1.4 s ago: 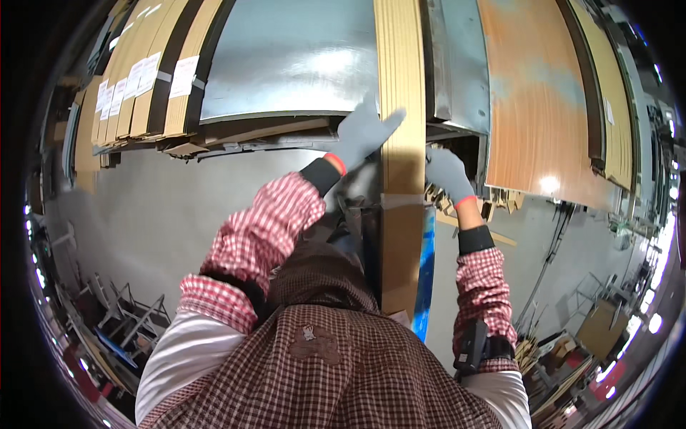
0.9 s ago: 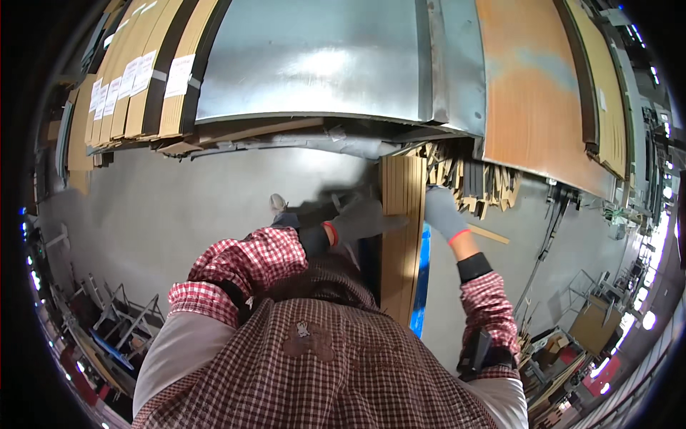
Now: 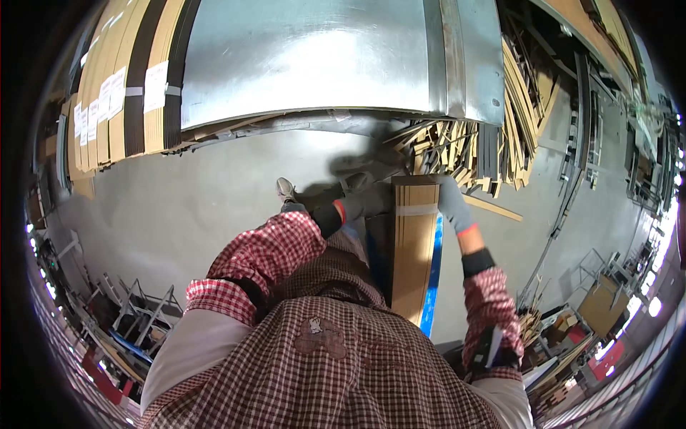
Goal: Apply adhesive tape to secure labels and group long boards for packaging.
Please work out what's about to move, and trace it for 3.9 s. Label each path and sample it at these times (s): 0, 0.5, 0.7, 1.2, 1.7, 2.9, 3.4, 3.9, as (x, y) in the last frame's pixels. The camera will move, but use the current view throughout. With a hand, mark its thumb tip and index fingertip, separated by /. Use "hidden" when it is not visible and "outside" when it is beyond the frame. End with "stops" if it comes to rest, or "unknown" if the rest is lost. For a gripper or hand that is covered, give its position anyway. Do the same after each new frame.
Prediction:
single bundle of long tan boards: (413, 255) (400, 288) (409, 272) (410, 270) (358, 145) outside (173, 8) (203, 85)
roll of adhesive tape: hidden (447, 247) (449, 219) (463, 188) (422, 295) outside outside outside
stack of labeled board bundles: (120, 59) (120, 59) (120, 59) (120, 59) (120, 59) (120, 59) (66, 92) (101, 139)
left hand: (397, 207)/(404, 199) (413, 238)/(429, 216) (427, 212)/(430, 201) (439, 211)/(437, 188) outside (94, 152)/(106, 139) (91, 169)/(106, 161) (106, 203)/(122, 196)
right hand: (425, 189)/(422, 181) (391, 217)/(421, 189) (441, 227)/(459, 201) (456, 173)/(458, 171) (413, 294)/(412, 255) outside (193, 85)/(184, 91) (257, 169)/(257, 155)

